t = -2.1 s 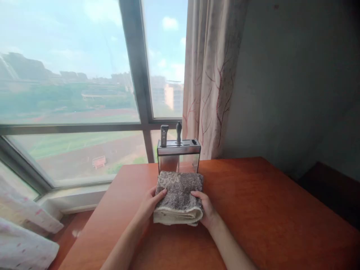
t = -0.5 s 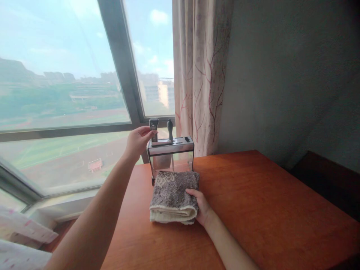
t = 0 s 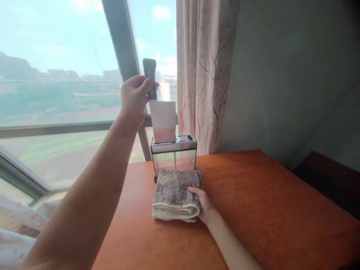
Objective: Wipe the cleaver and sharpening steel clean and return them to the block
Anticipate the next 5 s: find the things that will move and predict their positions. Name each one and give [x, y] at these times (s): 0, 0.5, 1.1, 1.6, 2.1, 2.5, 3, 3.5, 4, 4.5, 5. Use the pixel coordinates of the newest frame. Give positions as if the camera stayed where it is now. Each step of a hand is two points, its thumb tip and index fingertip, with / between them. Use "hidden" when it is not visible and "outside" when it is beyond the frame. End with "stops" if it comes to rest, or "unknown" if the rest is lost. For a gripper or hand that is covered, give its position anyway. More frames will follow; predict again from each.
gray fluffy towel: [177, 194] [179, 193] [189, 187] [191, 200] [184, 207] [182, 212] [183, 224] [181, 217] [185, 231] [183, 223] [181, 222]
steel cleaver with dark handle: [161, 111] [155, 141] [170, 192] [170, 199] [171, 202] [167, 213] [159, 207] [165, 221] [155, 206] [162, 214] [160, 213]
left hand: [154, 80]/[155, 83] [133, 105]/[136, 109] [151, 161]/[153, 161] [150, 166]/[152, 165] [163, 168]/[161, 168] [159, 176]/[162, 185] [143, 175]/[149, 183] [158, 180]/[161, 190] [135, 176]/[142, 183] [151, 179]/[156, 187] [147, 178]/[153, 186]
right hand: [189, 189]/[184, 187] [191, 187]/[185, 186] [197, 184]/[191, 181] [192, 194]/[187, 187] [179, 203]/[179, 190] [177, 203]/[175, 197] [176, 216]/[173, 208] [175, 207]/[173, 199] [178, 222]/[172, 209] [176, 214]/[173, 204] [174, 215]/[170, 204]

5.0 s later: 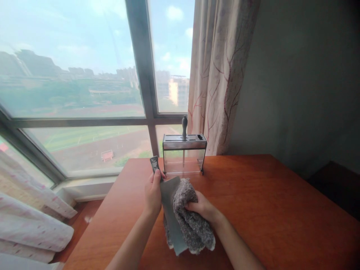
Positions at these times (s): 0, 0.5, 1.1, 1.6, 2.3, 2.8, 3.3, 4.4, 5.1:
gray fluffy towel: [191, 216] [193, 226] [191, 212] [194, 205] [192, 197] [189, 193] [187, 195] [187, 204] [186, 215]
steel cleaver with dark handle: [169, 205] [165, 199] [178, 217] [181, 223] [180, 216] [181, 216] [180, 216] [174, 211] [160, 191]
left hand: [159, 172]/[164, 180] [149, 170]/[155, 177] [173, 178]/[175, 187] [179, 181]/[179, 190] [175, 178]/[175, 186] [174, 176]/[172, 187] [173, 176]/[174, 185] [170, 179]/[171, 188] [136, 170]/[146, 177]
right hand: [184, 208]/[180, 198] [186, 216]/[180, 206] [186, 201]/[183, 193] [190, 193]/[189, 183] [187, 202]/[190, 180] [187, 193]/[187, 185] [186, 196]/[182, 181] [183, 198]/[182, 185] [179, 210]/[177, 198]

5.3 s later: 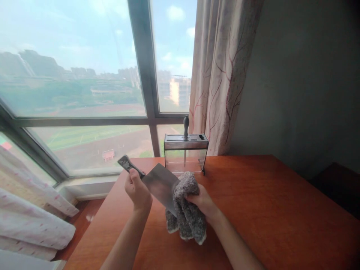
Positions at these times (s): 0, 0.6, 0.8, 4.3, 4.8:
gray fluffy towel: [187, 208] [208, 186] [206, 189] hidden [213, 186]
steel cleaver with dark handle: [159, 184] [175, 176] [174, 173] [178, 177] [179, 177]
left hand: [133, 171]/[143, 174] [158, 169]/[164, 179] [152, 168]/[159, 176] [157, 173]/[158, 182] [164, 175]/[166, 186]
right hand: [184, 198]/[183, 189] [213, 173]/[206, 172] [210, 176]/[202, 176] unknown

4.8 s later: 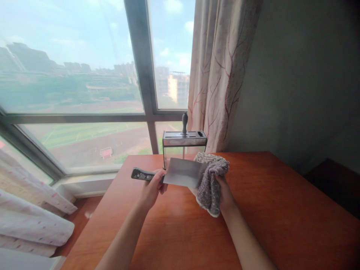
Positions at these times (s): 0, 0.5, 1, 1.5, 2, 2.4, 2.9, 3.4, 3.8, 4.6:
gray fluffy towel: [211, 182] [213, 179] [204, 182] [208, 181] [203, 184] [221, 172] [216, 174] [204, 190] [210, 188] [204, 211]
steel cleaver with dark handle: [178, 173] [181, 170] [188, 168] [186, 165] [197, 166] [196, 167] [194, 168] [176, 169] [176, 173] [179, 203]
left hand: [163, 171]/[165, 183] [159, 169]/[165, 178] [177, 177]/[182, 186] [173, 174]/[177, 180] [188, 184]/[188, 190] [179, 178]/[183, 186] [178, 178]/[183, 176] [154, 165]/[162, 169] [154, 165]/[161, 171] [163, 163]/[170, 177]
right hand: [214, 174]/[212, 171] [222, 168]/[211, 166] [214, 171]/[206, 168] [217, 171]/[209, 168] [209, 171]/[203, 169] [231, 167]/[224, 162] [225, 167]/[219, 163] [204, 181]/[203, 174] [209, 178]/[208, 172] [195, 205]/[190, 195]

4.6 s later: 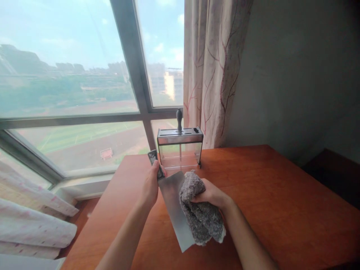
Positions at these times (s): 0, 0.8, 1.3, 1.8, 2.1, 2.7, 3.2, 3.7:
gray fluffy towel: [200, 208] [194, 194] [195, 206] [193, 213] [196, 205] [187, 193] [206, 177] [202, 177]
steel cleaver with dark handle: [174, 202] [178, 214] [173, 212] [163, 195] [157, 187] [159, 172] [177, 170] [178, 162]
left hand: [157, 162]/[165, 176] [168, 168]/[172, 186] [161, 167]/[166, 184] unknown
right hand: [191, 203]/[186, 194] [191, 198]/[191, 183] [188, 202]/[182, 192] [184, 207]/[179, 197] [190, 196]/[184, 187] [191, 180]/[190, 177] [217, 165]/[205, 162] [214, 169]/[208, 164]

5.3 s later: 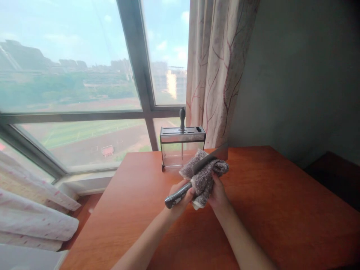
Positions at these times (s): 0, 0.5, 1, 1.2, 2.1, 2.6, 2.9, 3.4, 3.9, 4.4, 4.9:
gray fluffy towel: [204, 178] [219, 173] [217, 173] [205, 176] [199, 179] [204, 174] [193, 182] [201, 179] [215, 170] [206, 172] [225, 167]
steel cleaver with dark handle: [199, 169] [204, 176] [201, 174] [200, 167] [196, 164] [201, 162] [195, 161] [198, 161] [200, 171] [202, 162] [197, 167]
left hand: [194, 189]/[194, 192] [198, 194]/[199, 195] [194, 190]/[196, 193] [193, 189]/[193, 194] [189, 186]/[186, 200] [191, 187]/[191, 198] [190, 188]/[191, 188] [188, 186]/[187, 200] [193, 189]/[196, 191] [198, 189]/[199, 191] [184, 181]/[189, 188]
right hand: [210, 170]/[204, 169] [230, 162]/[221, 157] [228, 164]/[217, 159] [215, 167]/[205, 165] [202, 171]/[199, 167] [210, 170]/[203, 166] [191, 184]/[191, 174] [200, 177]/[202, 169] [218, 167]/[213, 165] [208, 168]/[204, 167] [227, 162]/[224, 157]

